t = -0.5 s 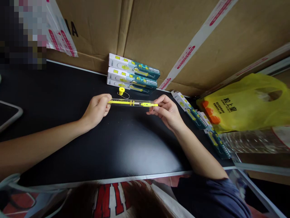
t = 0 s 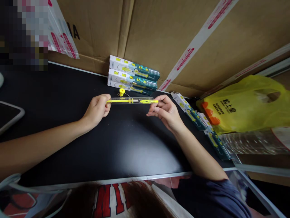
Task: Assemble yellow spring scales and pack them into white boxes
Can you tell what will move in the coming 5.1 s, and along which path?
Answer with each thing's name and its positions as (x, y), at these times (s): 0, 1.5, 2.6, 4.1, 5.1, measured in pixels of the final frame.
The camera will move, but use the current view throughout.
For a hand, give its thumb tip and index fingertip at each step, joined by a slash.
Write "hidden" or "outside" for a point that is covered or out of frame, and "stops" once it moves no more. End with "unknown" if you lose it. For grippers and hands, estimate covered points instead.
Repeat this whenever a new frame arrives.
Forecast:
yellow spring scale with clear tube: (131, 101) (126, 91) (132, 101) (133, 103) (134, 105)
yellow plastic end cap: (122, 92) hidden (164, 100) (159, 105) (158, 107)
left hand: (109, 98)/(104, 105) (106, 92)/(100, 102) (112, 99)/(105, 106) stops
right hand: (153, 109)/(156, 102) (119, 95)/(120, 89) (163, 104)/(165, 100) (156, 110)/(162, 103) (155, 112)/(159, 102)

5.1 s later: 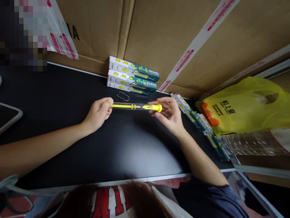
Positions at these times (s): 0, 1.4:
left hand: (112, 101)/(106, 109) (116, 102)/(112, 112)
right hand: (155, 113)/(159, 103) (162, 104)/(159, 109)

